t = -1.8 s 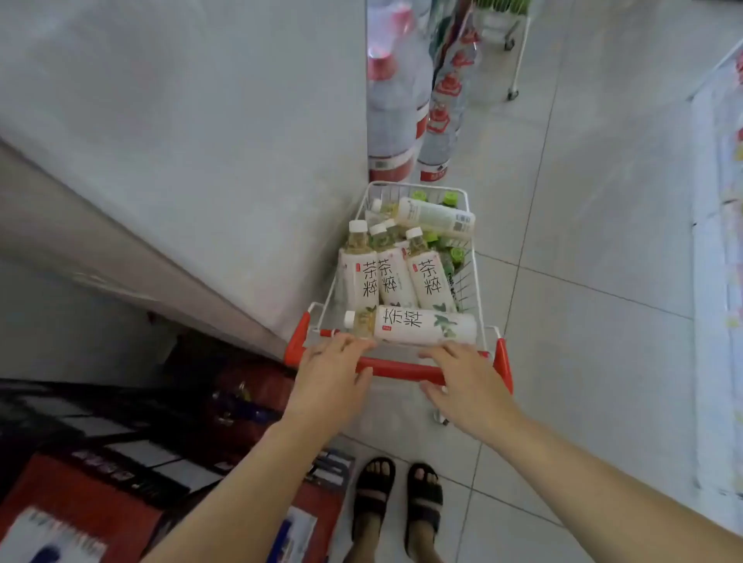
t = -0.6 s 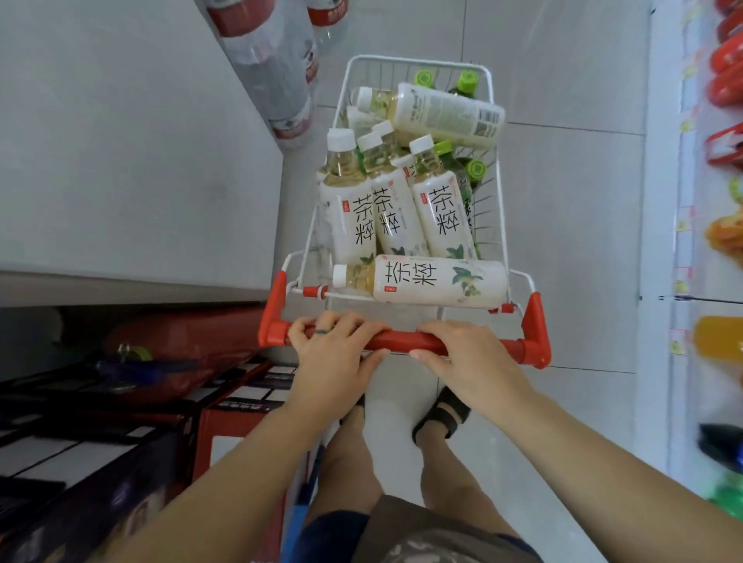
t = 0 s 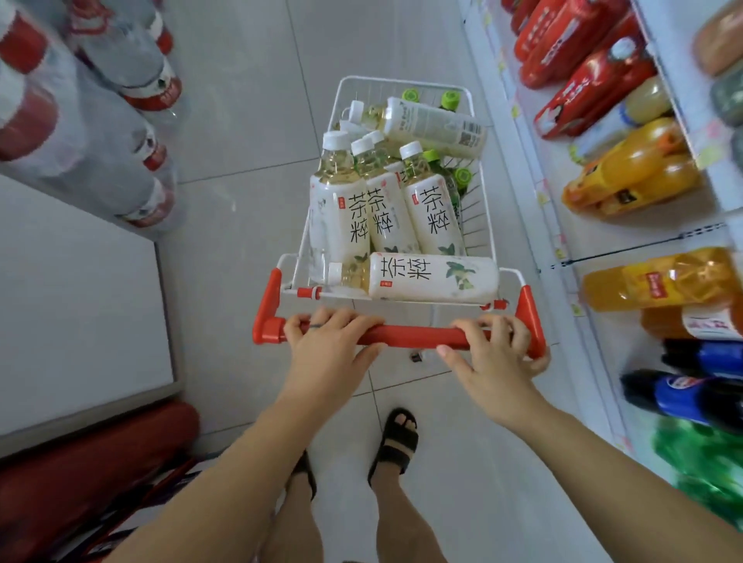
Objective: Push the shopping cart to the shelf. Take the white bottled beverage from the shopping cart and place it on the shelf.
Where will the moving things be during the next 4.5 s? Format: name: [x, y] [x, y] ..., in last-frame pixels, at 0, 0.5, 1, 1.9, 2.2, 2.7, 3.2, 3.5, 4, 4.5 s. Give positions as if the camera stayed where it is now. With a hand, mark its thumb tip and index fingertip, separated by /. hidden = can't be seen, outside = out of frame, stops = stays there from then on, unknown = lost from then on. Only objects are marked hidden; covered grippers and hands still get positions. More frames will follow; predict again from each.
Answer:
white wire shopping cart with red handle: [401, 221] [461, 154] [499, 97] [494, 31] [494, 38] stops
white-label tea bottle: [416, 277] [416, 277] [416, 277] [416, 277] [550, 56] [556, 51] outside hidden hidden hidden
white-label tea bottle: [344, 203] [344, 203] [344, 203] [344, 203] [344, 203] [495, 28] outside hidden hidden hidden
left hand: [383, 341]/[380, 319] [427, 209]/[428, 193] [485, 97]/[492, 95] outside outside outside outside unknown
right hand: [443, 343]/[449, 322] [511, 230]/[517, 222] [560, 122]/[562, 116] outside outside outside outside unknown

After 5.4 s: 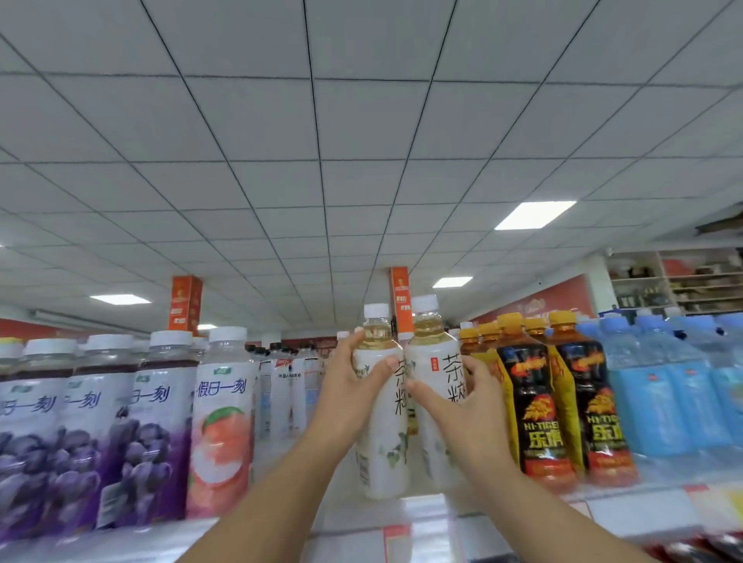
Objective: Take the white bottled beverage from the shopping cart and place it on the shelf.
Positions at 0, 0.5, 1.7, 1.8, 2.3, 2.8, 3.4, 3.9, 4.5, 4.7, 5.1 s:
white-label tea bottle: [381, 402] [385, 407] [415, 467] [415, 467] hidden hidden hidden hidden hidden hidden hidden
white-label tea bottle: hidden hidden hidden hidden hidden hidden hidden hidden [598, 439] [431, 347] [336, 397]
white-label tea bottle: hidden hidden hidden hidden hidden hidden hidden outside [661, 420] [500, 343] [396, 396]
left hand: [398, 354]/[371, 325] [396, 362]/[369, 325] outside outside unknown
right hand: [401, 385]/[443, 353] [422, 412]/[472, 349] outside outside unknown

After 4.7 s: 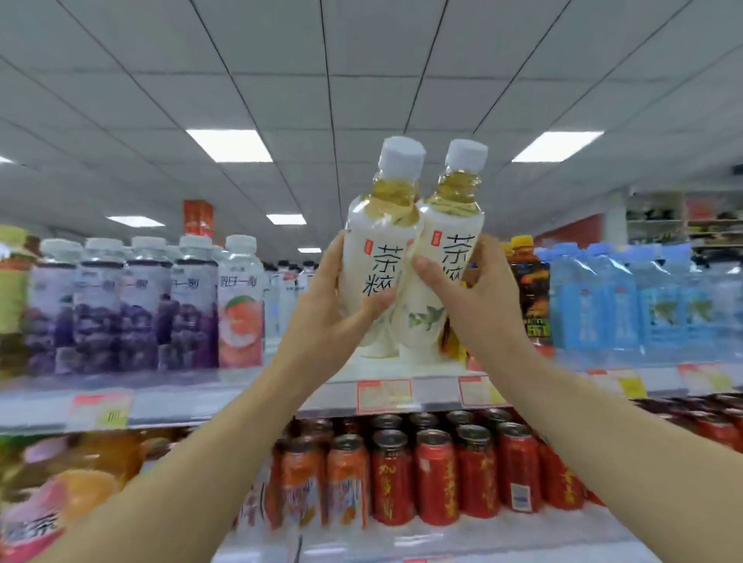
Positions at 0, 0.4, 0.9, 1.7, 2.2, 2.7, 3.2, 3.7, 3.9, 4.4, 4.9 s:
white-label tea bottle: [381, 244] [332, 293] [332, 304] [341, 300] stops
white-label tea bottle: [441, 250] [379, 297] [370, 304] [379, 292] stops
white-label tea bottle: outside outside outside outside outside outside outside outside outside outside [468, 287]
white-label tea bottle: outside outside outside outside outside outside outside outside outside outside [561, 278]
left hand: [393, 289]/[370, 232] [345, 308]/[335, 279] [340, 311]/[315, 269] [356, 333]/[364, 315] outside outside outside outside outside outside/[579, 559] [534, 339]/[455, 229]
right hand: [417, 260]/[446, 235] [355, 285]/[385, 272] [361, 340]/[360, 302] [392, 368]/[389, 355] outside outside outside outside outside outside [526, 304]/[549, 274]

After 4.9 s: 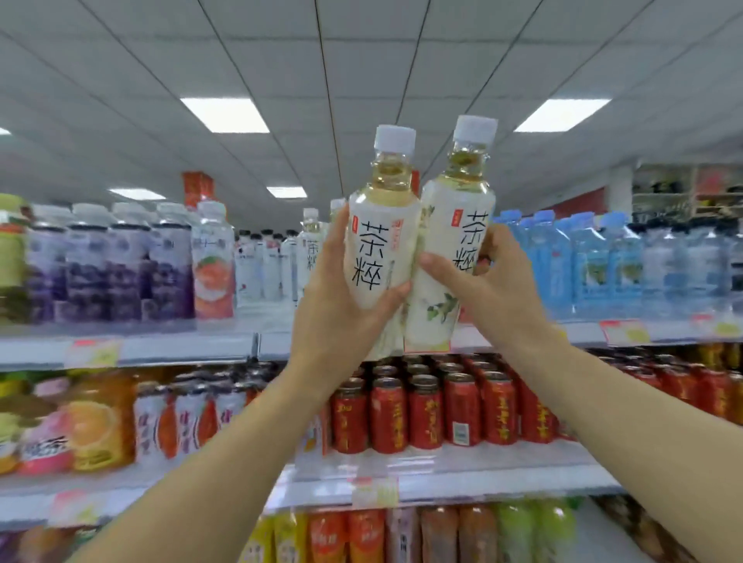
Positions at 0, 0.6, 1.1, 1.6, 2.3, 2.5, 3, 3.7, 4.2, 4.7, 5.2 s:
white-label tea bottle: [378, 244] [296, 248] [299, 265] [302, 265] hidden hidden hidden hidden hidden [317, 277] hidden
white-label tea bottle: [450, 236] [379, 251] [373, 264] [375, 266] hidden hidden hidden hidden hidden [380, 257] [380, 257]
white-label tea bottle: outside outside outside outside outside outside outside outside outside [402, 488] [272, 241]
white-label tea bottle: outside outside outside outside outside outside outside outside outside [495, 415] [328, 224]
left hand: [416, 283]/[348, 193] [319, 264]/[270, 210] [319, 271]/[276, 231] [305, 300]/[318, 262] outside/[439, 562] outside outside outside outside [418, 386]/[392, 383] [289, 149]/[268, 159]
right hand: [421, 257]/[450, 234] [353, 263]/[385, 237] [345, 260]/[387, 238] [357, 277]/[389, 219] outside outside outside outside outside [462, 430]/[479, 375] [309, 226]/[340, 189]

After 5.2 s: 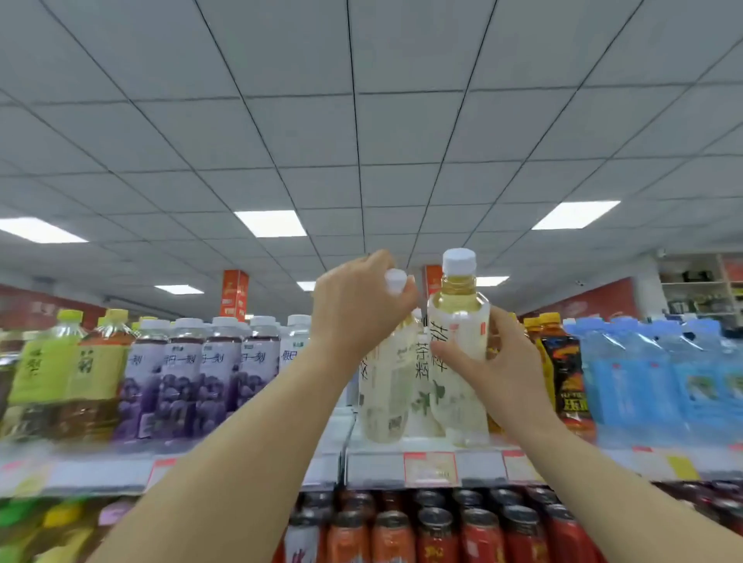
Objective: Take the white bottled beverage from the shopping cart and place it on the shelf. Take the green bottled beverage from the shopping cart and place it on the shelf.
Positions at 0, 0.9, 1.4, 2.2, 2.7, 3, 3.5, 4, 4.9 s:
white-label tea bottle: [389, 360] [368, 379] [362, 374] [377, 383] hidden hidden hidden hidden hidden
white-label tea bottle: [460, 348] [381, 367] [394, 372] [414, 383] hidden hidden hidden hidden hidden
left hand: [408, 275]/[388, 284] [381, 312]/[364, 304] [383, 402]/[344, 339] [420, 521]/[423, 480] outside unknown
right hand: [430, 346]/[456, 310] [383, 351]/[417, 306] [386, 428]/[411, 362] [475, 558]/[464, 519] outside unknown

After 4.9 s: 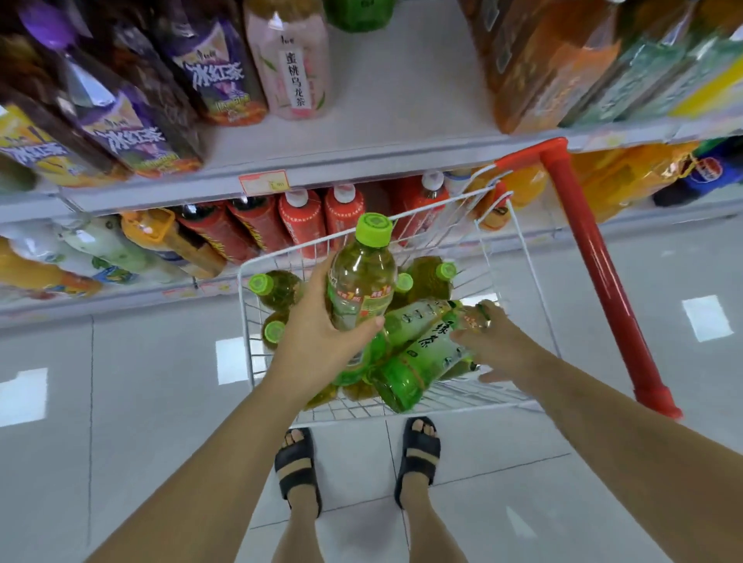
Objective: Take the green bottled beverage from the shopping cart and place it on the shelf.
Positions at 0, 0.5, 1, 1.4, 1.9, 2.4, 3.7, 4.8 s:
green tea bottle with green cap: [360, 296] [364, 346] hidden hidden hidden outside hidden hidden
green tea bottle with green cap: [430, 354] [437, 354] outside hidden hidden outside outside hidden
left hand: [388, 320]/[355, 255] [387, 355]/[340, 297] unknown
right hand: [447, 334]/[467, 314] [423, 330]/[475, 324] [684, 43]/outside unknown

